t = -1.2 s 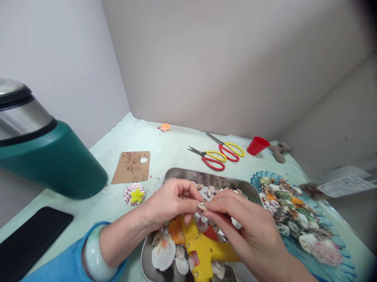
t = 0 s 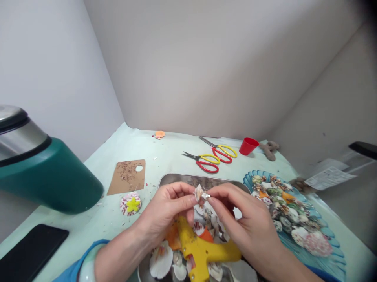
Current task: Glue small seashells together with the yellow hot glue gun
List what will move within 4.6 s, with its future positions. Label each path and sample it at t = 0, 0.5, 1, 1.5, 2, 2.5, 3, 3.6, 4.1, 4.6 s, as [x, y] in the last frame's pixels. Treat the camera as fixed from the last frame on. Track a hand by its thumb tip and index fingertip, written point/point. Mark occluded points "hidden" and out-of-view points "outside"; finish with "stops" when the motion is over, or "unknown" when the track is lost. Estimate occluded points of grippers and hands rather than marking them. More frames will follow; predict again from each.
small pale pink conch shell: [199, 192] [199, 218] [192, 204] [190, 199] [191, 201] [195, 204] [195, 206] [195, 208] [195, 208] [203, 198]
small white speckled shell: [206, 196] [206, 213] hidden hidden hidden hidden hidden hidden hidden hidden
small brown-spotted shell: hidden hidden hidden hidden [208, 192] [207, 194] [200, 199] [198, 202] [197, 202] [202, 190]
left hand: [200, 196]/[199, 197] [202, 209]/[203, 215] [197, 196]/[194, 203] [193, 194]/[192, 194] [194, 194]/[195, 197] [198, 197]/[197, 200] [199, 199]/[198, 203] [199, 200]/[200, 207] [198, 201]/[199, 207] [198, 189]/[201, 193]
right hand: [212, 199]/[206, 201] [217, 208]/[202, 210] [214, 199]/[205, 197] [207, 203]/[203, 205] [212, 193]/[208, 193] [209, 197]/[207, 196] [205, 200]/[196, 198] [209, 202]/[192, 199] [209, 200]/[191, 194] [201, 207]/[201, 213]

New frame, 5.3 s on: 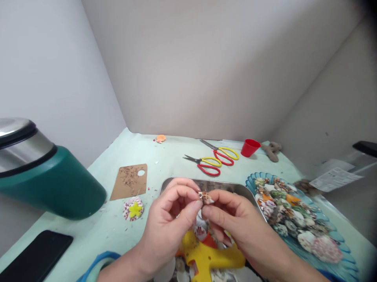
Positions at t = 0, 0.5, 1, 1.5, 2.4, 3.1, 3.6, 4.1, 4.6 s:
small brown-spotted shell: [203, 196] [204, 196] [200, 195] [201, 201] [205, 206] [204, 204] [204, 203] [204, 203] [195, 192]
left hand: [199, 201]/[199, 206] [196, 195]/[198, 196] [204, 196]/[202, 197] [201, 206]/[204, 198] [202, 211]/[206, 204] [201, 209]/[205, 200] [203, 209]/[205, 199] [200, 202]/[206, 198] [195, 191]/[198, 193]
right hand: [201, 205]/[202, 212] [214, 200]/[212, 204] [219, 197]/[210, 198] [213, 203]/[207, 199] [217, 209]/[208, 203] [219, 211]/[209, 204] [217, 208]/[208, 202] [215, 203]/[211, 206] [218, 189]/[213, 196]

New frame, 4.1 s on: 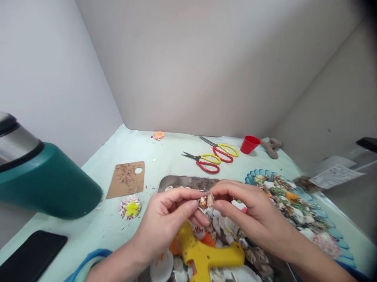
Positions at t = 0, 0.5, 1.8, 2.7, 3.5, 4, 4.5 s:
yellow hot glue gun: [201, 255] [201, 255] [201, 255] [274, 208] [244, 213] [259, 208] [260, 221]
orange scallop shell: [175, 249] [175, 249] [175, 249] [232, 177] [198, 205] stops
small brown-spotted shell: [203, 202] [194, 191] [188, 185] [186, 183] [193, 192] [191, 189] [193, 189]
left hand: [199, 202]/[206, 197] [193, 189]/[197, 192] [185, 186]/[189, 185] [183, 182]/[187, 184] [192, 191]/[194, 194] [189, 188]/[190, 189] [191, 189]/[189, 190]
right hand: [215, 202]/[210, 205] [218, 187]/[212, 195] [204, 201]/[202, 200] [277, 227]/[272, 248] [233, 232]/[234, 235] [241, 225]/[231, 218] [241, 239]/[229, 233]

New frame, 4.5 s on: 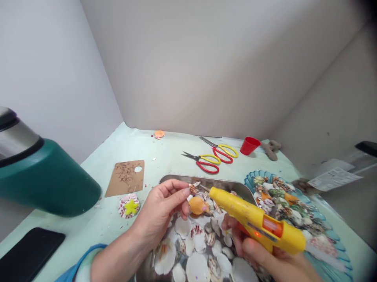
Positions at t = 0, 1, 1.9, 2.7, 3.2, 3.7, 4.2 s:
yellow hot glue gun: [259, 222] [253, 225] [253, 225] [255, 225] [256, 225] [257, 224] [255, 231]
left hand: [191, 188]/[189, 189] [193, 191]/[192, 192] [194, 192]/[192, 193] stops
right hand: [240, 239]/[228, 233] [237, 243]/[226, 225] [238, 243]/[229, 231] unknown

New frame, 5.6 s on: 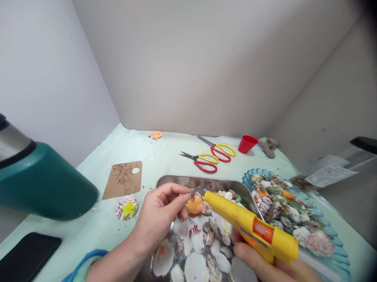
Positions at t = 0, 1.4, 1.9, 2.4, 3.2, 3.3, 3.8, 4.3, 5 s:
yellow hot glue gun: [252, 227] hidden hidden [249, 227] [190, 253] stops
orange scallop shell: [195, 204] [195, 204] [195, 204] [195, 204] [195, 204] [192, 206] [198, 219] stops
small brown-spotted shell: [193, 193] [193, 193] [194, 193] [194, 191] [184, 181] stops
left hand: [192, 194]/[191, 195] [192, 193]/[191, 195] [192, 194]/[191, 196] [191, 192]/[191, 194] [182, 185]/[183, 185] stops

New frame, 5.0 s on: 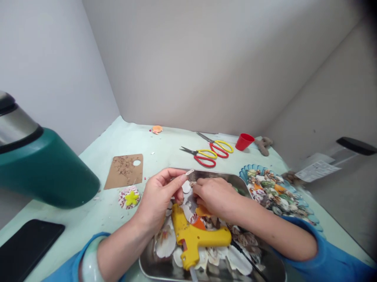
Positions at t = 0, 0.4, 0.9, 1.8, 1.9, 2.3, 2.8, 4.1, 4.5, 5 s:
yellow hot glue gun: [192, 237] [192, 237] [192, 237] [192, 237] [192, 237] [192, 237] [192, 237] [193, 236] [194, 234] [248, 203]
small brown-spotted shell: [189, 172] [189, 172] [194, 176] [201, 184] [200, 185] [200, 184] [200, 184] [189, 174] [187, 173] [187, 170]
tiny brown and cream shell: [193, 184] [206, 175] [209, 176] [205, 179] [204, 179] [204, 179] [204, 179] [195, 174] [194, 172] [193, 169]
left hand: [187, 176]/[187, 177] [187, 176]/[187, 176] [192, 178]/[190, 180] [201, 188]/[199, 189] [201, 188]/[199, 189] [200, 188]/[198, 189] [199, 186]/[197, 188] [188, 172]/[189, 179] [185, 171]/[188, 176] [183, 171]/[185, 172]
right hand: [200, 198]/[197, 197] [208, 173]/[207, 178] [209, 176]/[209, 176] [206, 180]/[209, 181] [207, 181]/[209, 182] [206, 182]/[207, 181] [206, 183]/[208, 177] [215, 242]/[211, 231] [216, 243]/[207, 239] [246, 225]/[232, 201]

